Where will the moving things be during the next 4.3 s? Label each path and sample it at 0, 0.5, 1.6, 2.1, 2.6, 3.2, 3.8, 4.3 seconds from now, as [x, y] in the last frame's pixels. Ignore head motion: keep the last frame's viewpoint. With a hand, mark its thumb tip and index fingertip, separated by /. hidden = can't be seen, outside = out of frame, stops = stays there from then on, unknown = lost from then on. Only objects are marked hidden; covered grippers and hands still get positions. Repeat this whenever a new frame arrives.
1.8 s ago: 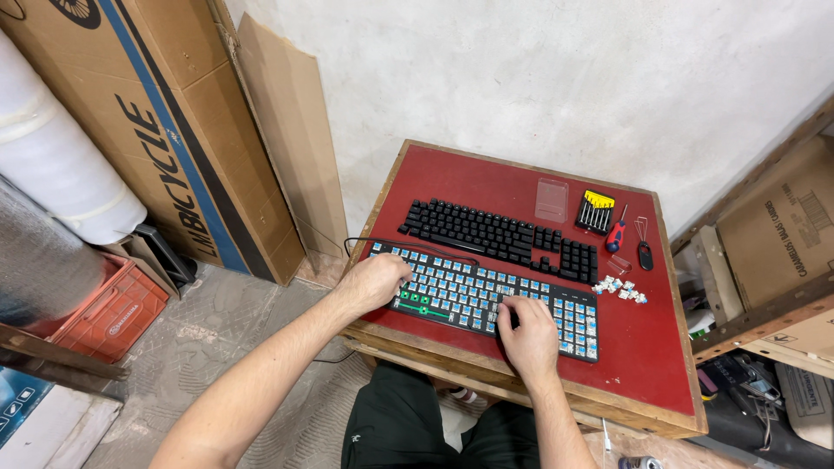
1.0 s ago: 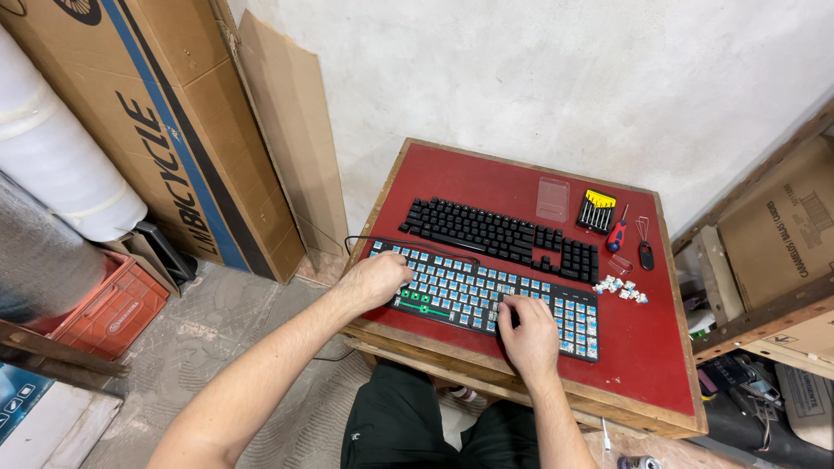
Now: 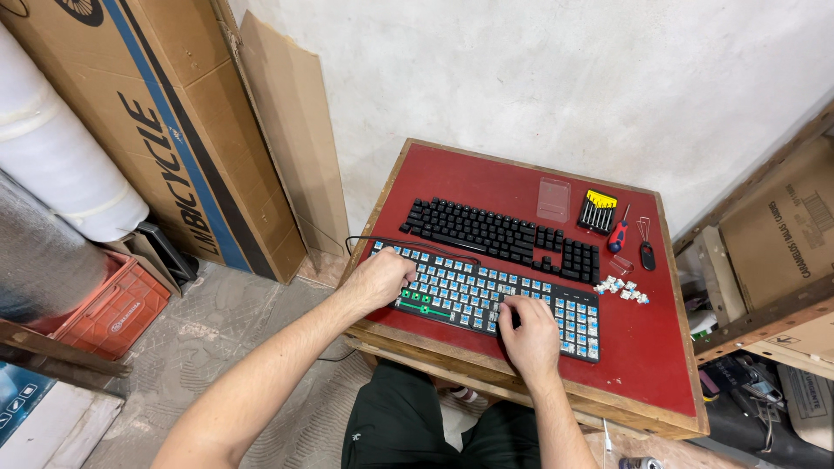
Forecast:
left hand: [404, 285]/[408, 284] [407, 285]/[410, 282] [401, 281]/[408, 279] [399, 288]/[399, 282] [389, 285]/[397, 280] [393, 294]/[395, 294] [393, 284]/[395, 292] [509, 321]/[509, 305]
right hand: [503, 305]/[503, 304] [504, 305]/[503, 304] [504, 305]/[504, 304] [503, 306]/[503, 304] [502, 305]/[503, 303] [503, 305]/[503, 303] [501, 305]/[502, 304] [545, 311]/[543, 307]

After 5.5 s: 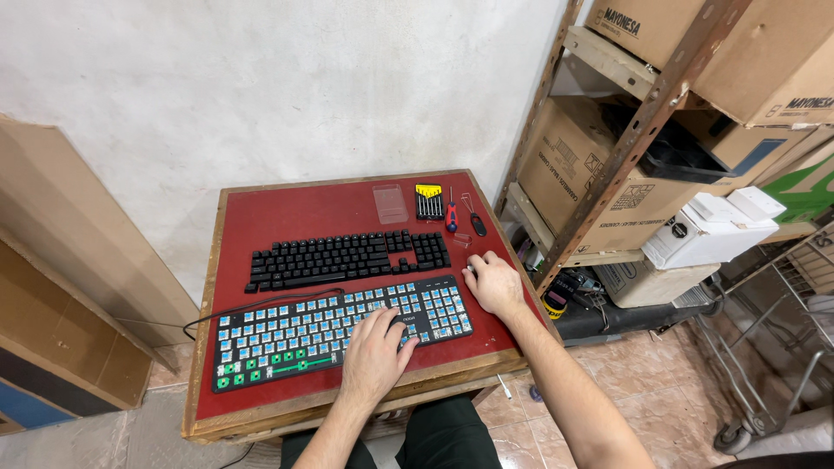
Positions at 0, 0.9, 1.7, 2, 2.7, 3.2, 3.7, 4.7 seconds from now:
bunch of small white and blue keyboard switches: [470, 270] [352, 304] [314, 322] [292, 339] hidden hidden hidden [222, 358]
left hand: [416, 339]/[403, 326] [341, 285]/[370, 288] [332, 301]/[336, 308] [307, 325]/[317, 307] [236, 357]/[239, 359] [245, 359]/[243, 362] [239, 362]/[243, 360] [236, 324]/[237, 338]
right hand: [463, 269]/[471, 265] [354, 274]/[349, 276] [349, 309]/[345, 291] [325, 325]/[317, 304] [396, 316]/[396, 307] stops

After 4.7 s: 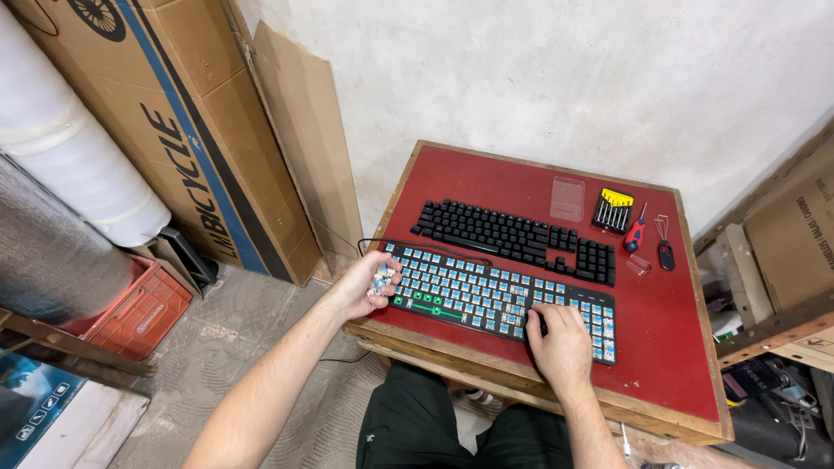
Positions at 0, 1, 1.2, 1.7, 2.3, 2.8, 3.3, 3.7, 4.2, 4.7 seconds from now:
left hand: [399, 258]/[396, 269] [414, 264]/[427, 261] [424, 266]/[426, 268] [433, 287]/[438, 282] [371, 282]/[369, 285] [380, 285]/[379, 283] [380, 283]/[376, 284] [379, 284]/[377, 287] [378, 283]/[378, 289] [393, 259]/[396, 261]

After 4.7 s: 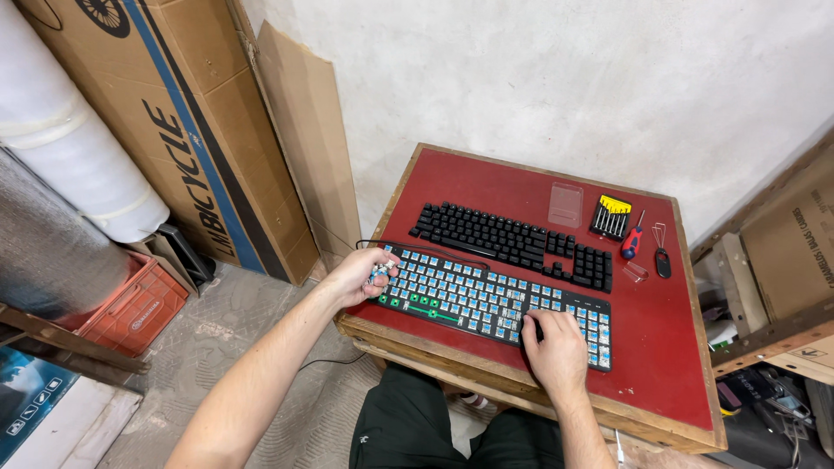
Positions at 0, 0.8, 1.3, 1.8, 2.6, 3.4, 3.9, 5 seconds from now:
left hand: [392, 261]/[395, 262] [421, 315]/[416, 295] [416, 296]/[414, 294] [410, 302]/[410, 297] [411, 306]/[416, 299] [402, 296]/[406, 301] [408, 296]/[411, 303] [428, 317]/[415, 287]

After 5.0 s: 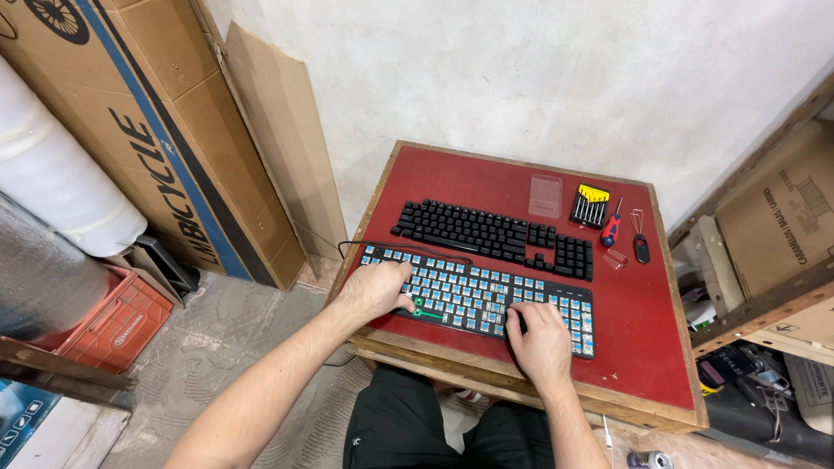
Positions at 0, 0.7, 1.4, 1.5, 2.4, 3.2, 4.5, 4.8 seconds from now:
left hand: [414, 314]/[400, 284] [398, 295]/[406, 289] [408, 306]/[405, 288] [407, 300]/[407, 290] [400, 296]/[397, 298] [403, 299]/[407, 297] [418, 286]/[416, 277] [408, 273]/[409, 276]

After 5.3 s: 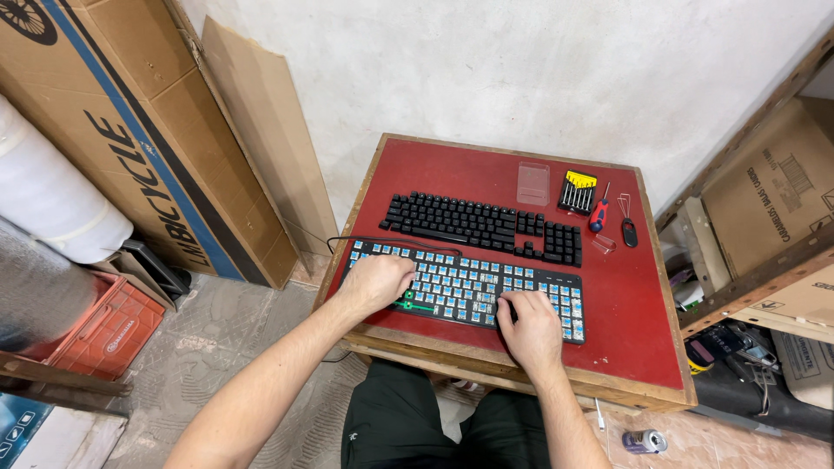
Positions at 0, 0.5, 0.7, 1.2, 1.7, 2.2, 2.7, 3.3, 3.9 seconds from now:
left hand: [411, 277]/[410, 276] [406, 294]/[408, 292] [407, 295]/[408, 293] [391, 274]/[406, 268] [415, 272]/[416, 269] [415, 276]/[409, 268] [361, 265]/[371, 262] [352, 263]/[345, 260] [347, 264]/[348, 262]
right hand: [503, 299]/[502, 298] [504, 299]/[501, 297] [503, 299]/[501, 297] [501, 297]/[500, 296] [472, 292]/[470, 290] [414, 285]/[410, 278] [409, 303]/[407, 306] [406, 308]/[411, 312] [355, 275]/[353, 265]

